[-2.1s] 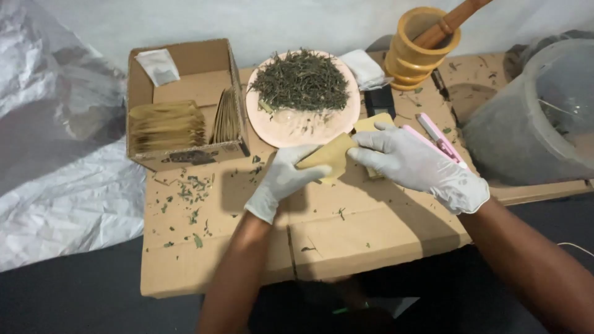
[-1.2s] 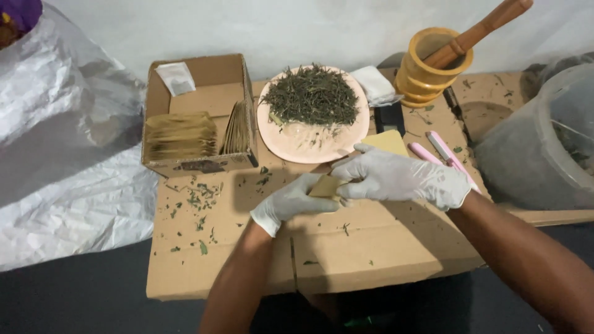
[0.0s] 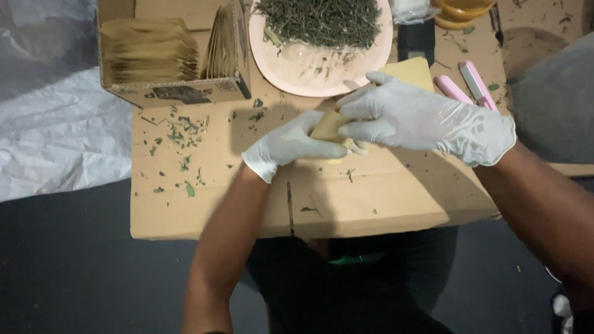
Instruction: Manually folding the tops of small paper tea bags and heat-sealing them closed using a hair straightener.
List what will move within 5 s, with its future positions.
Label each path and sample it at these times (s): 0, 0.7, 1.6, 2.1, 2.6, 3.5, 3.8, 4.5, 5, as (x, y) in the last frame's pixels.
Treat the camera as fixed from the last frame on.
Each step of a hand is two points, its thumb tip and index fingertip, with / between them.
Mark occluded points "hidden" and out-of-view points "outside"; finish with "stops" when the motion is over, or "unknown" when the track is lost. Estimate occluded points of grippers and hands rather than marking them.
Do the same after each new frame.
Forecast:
brown paper pouch: (330, 133) (329, 118) (325, 113) (328, 113) (324, 110) (344, 131) (346, 137) (346, 141) (351, 141)
left hand: (360, 160)/(368, 135) (340, 135)/(362, 111) (325, 123)/(365, 106) (329, 125)/(360, 123) (324, 123)/(357, 123) (340, 166)/(373, 122) (352, 169)/(385, 124) (356, 176)/(380, 122) (374, 157)/(399, 119)
right hand: (342, 135)/(333, 132) (416, 70)/(391, 53) (423, 90)/(402, 82) (421, 92)/(400, 83) (410, 90)/(386, 78) (351, 148)/(345, 110) (365, 148)/(347, 113) (378, 157)/(373, 130) (365, 151)/(366, 151)

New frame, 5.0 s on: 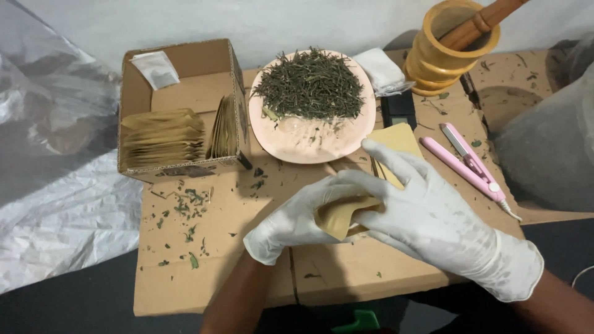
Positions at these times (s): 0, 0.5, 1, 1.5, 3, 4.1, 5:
brown paper pouch: (344, 214) (343, 204) (361, 202) (360, 210) (351, 181) (357, 188) (359, 189)
pink hair straightener: (466, 165) (466, 165) (466, 165) (466, 165) (478, 155) (390, 177) (384, 176)
left hand: (367, 231)/(386, 195) (353, 235)/(370, 175) (356, 201)/(359, 181) (349, 181)/(351, 174) (338, 179)/(342, 167) (344, 182)/(349, 171) (348, 191)/(350, 169)
right hand: (360, 221)/(361, 220) (388, 217)/(388, 162) (375, 199)/(378, 191) (367, 192)/(372, 195) (464, 164)/(474, 151) (385, 191)/(376, 164) (383, 190)/(375, 163)

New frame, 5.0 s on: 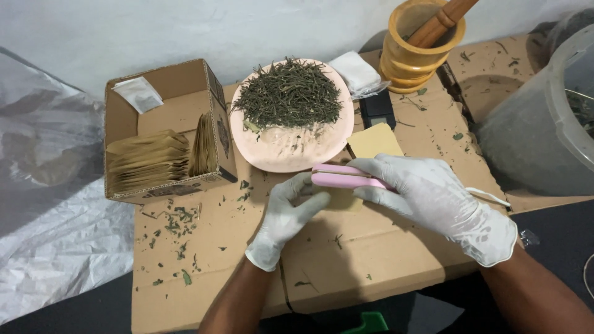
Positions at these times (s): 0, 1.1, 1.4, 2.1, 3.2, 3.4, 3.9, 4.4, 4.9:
brown paper pouch: (339, 193) (329, 194) (326, 195) (319, 192) (322, 194) (320, 194) (320, 196) (317, 196) (324, 194)
pink hair straightener: (357, 179) (349, 187) (346, 186) (343, 184) (341, 187) stops
left hand: (328, 196)/(329, 174) (331, 204)/(325, 175) (330, 203)/(323, 176) (329, 196)/(344, 185) (327, 201)/(324, 172) (328, 202)/(325, 173) (329, 206)/(323, 177) (328, 205)/(321, 175) (329, 197)/(329, 181)
right hand: (361, 192)/(353, 165) (355, 198)/(344, 172) (351, 197)/(341, 173) (349, 194)/(341, 171) (348, 200)/(341, 176) (351, 199)/(337, 174) (350, 197)/(336, 176) (346, 197)/(334, 172) (345, 198)/(332, 168)

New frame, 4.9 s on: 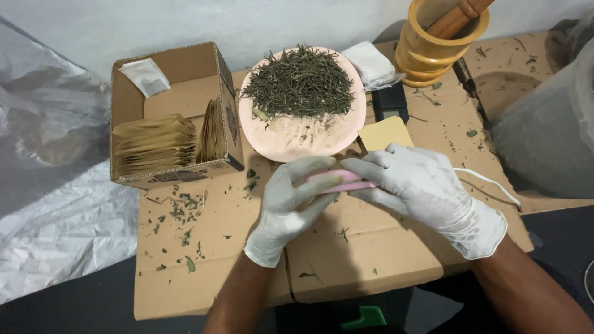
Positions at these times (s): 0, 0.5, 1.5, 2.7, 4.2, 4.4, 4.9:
pink hair straightener: (352, 181) (353, 183) (346, 183) (358, 178) (361, 168) stops
left hand: (341, 190)/(342, 174) (338, 185)/(344, 187) (332, 185)/(341, 189) (345, 195)/(342, 183) (344, 185)/(340, 192) stops
right hand: (355, 192)/(344, 160) (352, 195)/(338, 162) (351, 193)/(342, 164) (361, 193)/(352, 170) (350, 179)/(350, 183) (352, 178)/(352, 181) (350, 178)/(359, 190)

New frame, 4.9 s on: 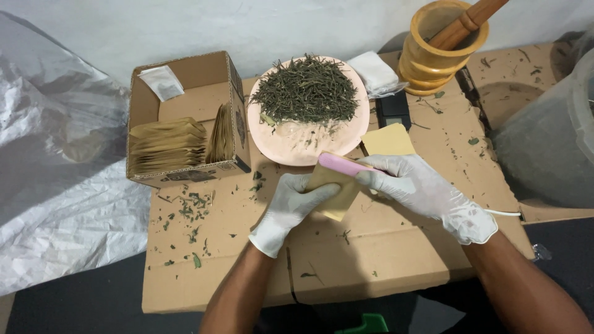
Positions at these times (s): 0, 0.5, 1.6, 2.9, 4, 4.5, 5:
brown paper pouch: (333, 189) (333, 190) (334, 189) (335, 191) (335, 190) (331, 184) (307, 166)
pink hair straightener: (362, 171) (361, 171) (362, 171) (364, 172) (362, 178) (438, 141) (455, 156)
left hand: (344, 185)/(340, 194) (345, 186)/(342, 192) (346, 185)/(343, 194) (341, 187)/(339, 194) (341, 187)/(340, 192) (332, 183)/(319, 200) (305, 167)/(287, 199)
right hand: (351, 180)/(360, 192) (350, 177)/(361, 191) (349, 181)/(360, 192) (354, 180)/(352, 182) (343, 188)/(342, 161) (430, 153)/(439, 125) (443, 164)/(461, 148)

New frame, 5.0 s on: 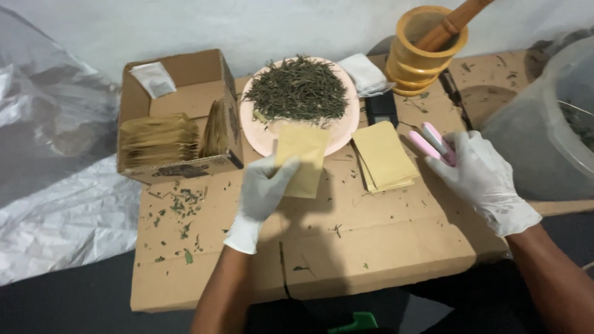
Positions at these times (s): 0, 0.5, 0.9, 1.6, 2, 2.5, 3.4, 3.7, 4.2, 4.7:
brown paper pouch: (300, 161) (166, 104) (190, 101) (207, 127) hidden hidden hidden hidden hidden hidden
small white tea bag: (154, 80) (154, 80) (154, 80) (154, 80) (154, 80) (154, 80) (154, 80) (155, 68) (151, 67) (149, 63)
left hand: (298, 161)/(280, 193) (159, 107)/(154, 80) (191, 111)/(176, 71) (210, 112)/(202, 112) (207, 115)/(194, 122) (205, 102)/(194, 119) (124, 70)/(133, 56) (147, 76)/(144, 58) (138, 67)/(141, 59) (131, 55)/(134, 47)
right hand: (429, 160)/(445, 145) (418, 163)/(448, 165) (410, 148)/(436, 159) (413, 151)/(440, 158) (413, 153)/(438, 156) (415, 151)/(437, 154) (300, 212)/(293, 203) (276, 204)/(267, 198) stops

